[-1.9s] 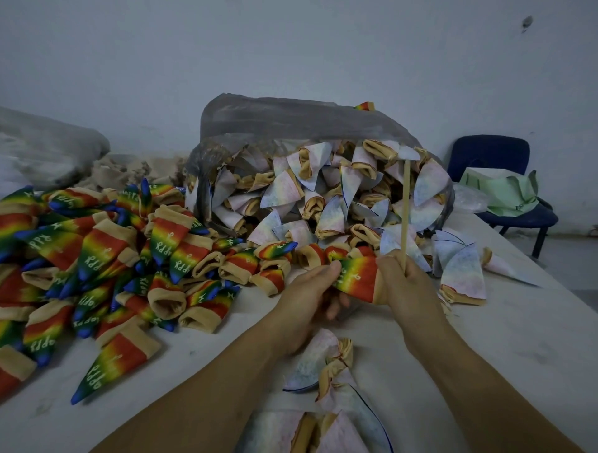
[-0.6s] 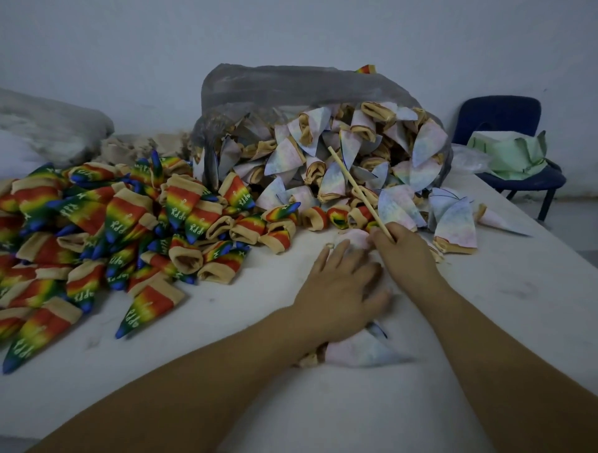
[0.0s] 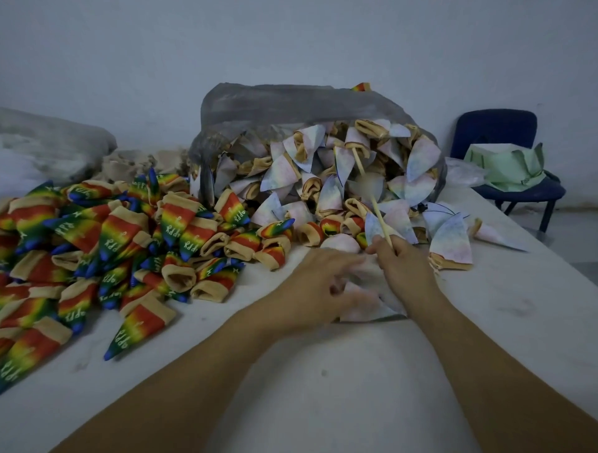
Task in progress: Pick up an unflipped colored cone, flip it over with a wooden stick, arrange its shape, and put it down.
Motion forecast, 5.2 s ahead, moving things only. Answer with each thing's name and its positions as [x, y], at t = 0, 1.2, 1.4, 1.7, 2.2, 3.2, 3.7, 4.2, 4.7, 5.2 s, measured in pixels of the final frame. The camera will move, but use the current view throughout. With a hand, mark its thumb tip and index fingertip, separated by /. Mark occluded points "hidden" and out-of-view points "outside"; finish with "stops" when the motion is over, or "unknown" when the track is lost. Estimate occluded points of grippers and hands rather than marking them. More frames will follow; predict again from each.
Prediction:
wooden stick: [376, 207] [349, 197] [347, 198] [333, 204] [361, 193] [365, 179] [331, 197] [388, 191] [394, 198] [413, 189]
rainbow fabric cone with pale lining: [340, 246] [333, 228] [339, 222] [334, 234] [337, 239] [340, 238] [332, 228] [332, 236] [343, 239] [352, 240]
rainbow fabric cone with pale lining: [366, 306] [320, 308] stops
left hand: [370, 290]/[374, 270] [348, 232]/[351, 225] [346, 236]/[351, 221] [333, 227]/[342, 224] [329, 223]/[348, 228] [332, 227]/[344, 229] [321, 224]/[335, 224] [322, 227]/[330, 225] [343, 219]/[345, 231] [336, 233]/[346, 226]
right hand: [377, 235]/[367, 252] [348, 228]/[345, 238] [352, 226]/[347, 236] [343, 233]/[339, 238] [346, 226]/[336, 232] [352, 221]/[344, 232] [325, 232]/[337, 232] [345, 230]/[335, 231] [355, 223]/[343, 234] [363, 216]/[347, 224]

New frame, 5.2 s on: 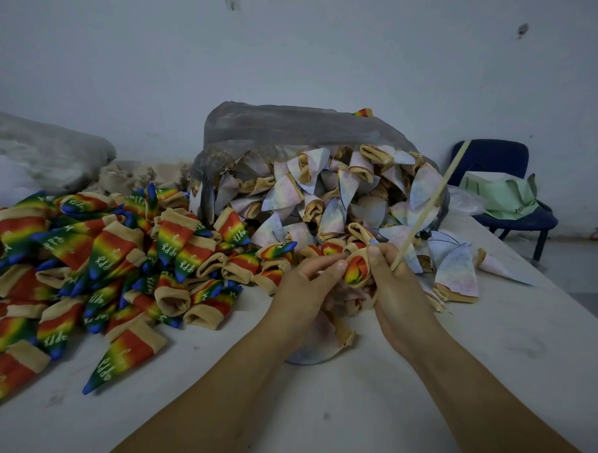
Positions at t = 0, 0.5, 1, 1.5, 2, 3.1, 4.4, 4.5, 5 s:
wooden stick: [422, 219] [409, 211] [410, 209] [379, 219] [333, 284] [320, 286] [324, 284] [323, 282] [329, 278]
rainbow fabric cone with pale lining: [358, 268] [353, 270] [346, 266] [325, 265] [264, 267] [255, 260] [305, 265] stops
left hand: [341, 260]/[352, 253] [345, 269]/[353, 266] [333, 258]/[340, 260] [344, 253]/[342, 245] [273, 242]/[281, 239] [273, 239]/[269, 243] [305, 230]/[303, 263] [307, 231]/[304, 263] [319, 243]/[307, 272]
right hand: [370, 244]/[354, 252] [364, 250]/[350, 260] [367, 248]/[354, 264] [355, 252]/[343, 276] [355, 292]/[374, 315] [328, 292]/[337, 302] [333, 288]/[339, 314] [333, 289]/[339, 314] [340, 288]/[340, 302]

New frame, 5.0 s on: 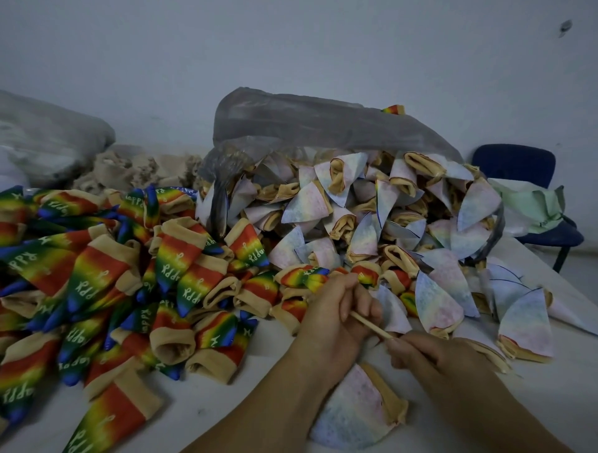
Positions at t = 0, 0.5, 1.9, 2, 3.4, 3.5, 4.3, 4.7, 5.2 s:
wooden stick: [374, 328] [371, 319] [388, 304] [389, 300] [404, 303] [396, 307] [408, 309] [396, 305] [399, 294]
rainbow fabric cone with pale lining: [346, 306] [345, 303] [336, 275] [339, 272] [353, 276] [352, 273] [359, 289] [361, 285] [362, 265]
left hand: [359, 277]/[347, 318] [359, 266]/[359, 308] [332, 252]/[355, 262] [342, 251]/[360, 282] [363, 266]/[364, 310] [360, 255]/[357, 305] [363, 286]/[361, 316] [344, 258]/[363, 311] [338, 251]/[354, 275]
right hand: [389, 343]/[391, 365] [399, 339]/[389, 350] [412, 324]/[414, 342] [416, 328]/[413, 348] [418, 314]/[405, 333] [407, 317]/[397, 346] [426, 324]/[432, 347] [413, 318]/[394, 321] [419, 307]/[410, 303]

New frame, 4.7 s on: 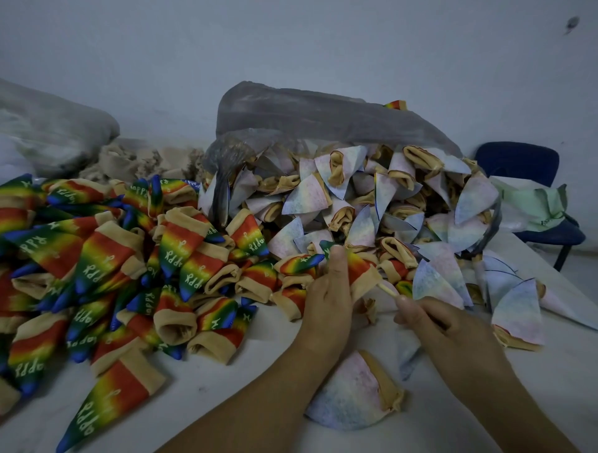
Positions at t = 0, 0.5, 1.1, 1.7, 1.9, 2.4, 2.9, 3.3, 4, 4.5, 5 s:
wooden stick: [391, 291] [394, 282] [396, 286] [392, 299] [394, 298] [401, 292] [387, 301] [394, 297] [402, 299] [407, 287] [408, 286]
rainbow fabric cone with pale lining: [357, 272] [359, 254] [354, 265] [362, 261] [359, 264] [353, 271] [357, 265] [352, 270] [363, 270] [363, 257] [327, 250]
left hand: [340, 245]/[359, 297] [335, 238]/[351, 263] [339, 243]/[370, 265] [361, 249]/[364, 292] [362, 257]/[374, 282] [353, 245]/[369, 300] [355, 273]/[369, 295] [359, 255]/[352, 304] [375, 261]/[369, 301] [372, 257]/[374, 268] [318, 232]/[335, 231]
right hand: [405, 303]/[389, 307] [413, 294]/[405, 291] [421, 304]/[409, 289] [404, 308]/[376, 317] [404, 310]/[382, 320] [441, 315]/[417, 291] [393, 306]/[376, 328] [405, 311]/[384, 297] [412, 311]/[395, 314] [418, 301]/[408, 310] [420, 299]/[424, 315]

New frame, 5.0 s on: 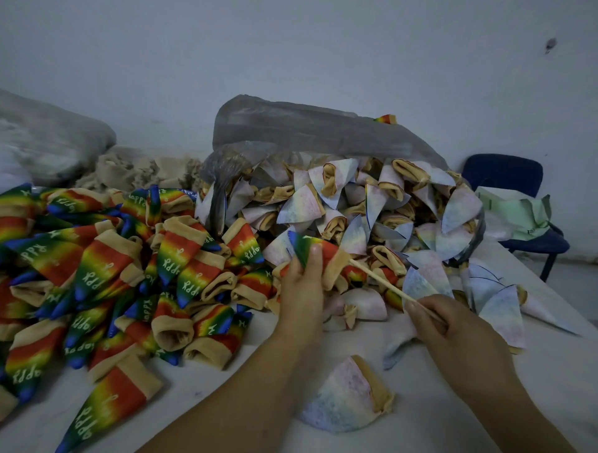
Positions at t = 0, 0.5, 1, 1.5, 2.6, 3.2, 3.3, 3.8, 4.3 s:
wooden stick: [397, 291] [441, 254] [439, 251] [441, 256] [392, 271] [403, 261] [404, 261] [438, 259] [438, 259]
rainbow fabric cone with pale lining: [320, 258] [396, 298] [397, 293] [398, 312] [371, 310] [373, 295] [371, 294] [265, 243] [291, 235]
rainbow fabric cone with pale lining: [349, 397] [349, 397] [349, 397] [349, 397] [349, 397] [349, 397] [349, 397] [349, 397] [372, 354]
left hand: [312, 240]/[327, 239] [395, 283]/[411, 276] [390, 299]/[398, 310] [379, 302]/[391, 292] [389, 290]/[386, 285] [368, 272]/[375, 270] [363, 268]/[373, 277] [389, 296]/[389, 312] [401, 328]/[383, 336]
right hand: [408, 304]/[412, 320] [421, 290]/[393, 296] [412, 289]/[406, 303] [410, 287]/[399, 301] [380, 309]/[386, 326] [382, 303]/[371, 305] [385, 301]/[372, 300] [430, 291]/[404, 315] [431, 292]/[403, 321]

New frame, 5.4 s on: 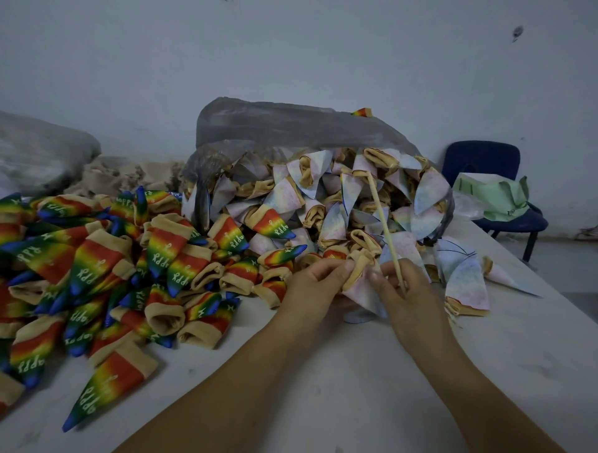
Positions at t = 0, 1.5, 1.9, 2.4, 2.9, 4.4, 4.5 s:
wooden stick: [387, 234] [396, 231] [387, 234] [408, 268] [411, 272] [422, 259] [422, 255]
rainbow fabric cone with pale lining: [363, 282] [363, 278] [354, 267] [360, 269] [368, 274] [377, 271] [374, 271]
left hand: [352, 260]/[364, 262] [364, 265]/[371, 265] [349, 257]/[356, 253] [348, 258]/[357, 255] [348, 261]/[365, 268] [362, 261]/[368, 261] [358, 264]/[368, 283]
right hand: [372, 268]/[373, 274] [378, 264]/[365, 273] [361, 267]/[366, 268] [371, 275]/[367, 275] [371, 273]/[380, 275] [390, 261]/[385, 261] [387, 262]/[380, 261]

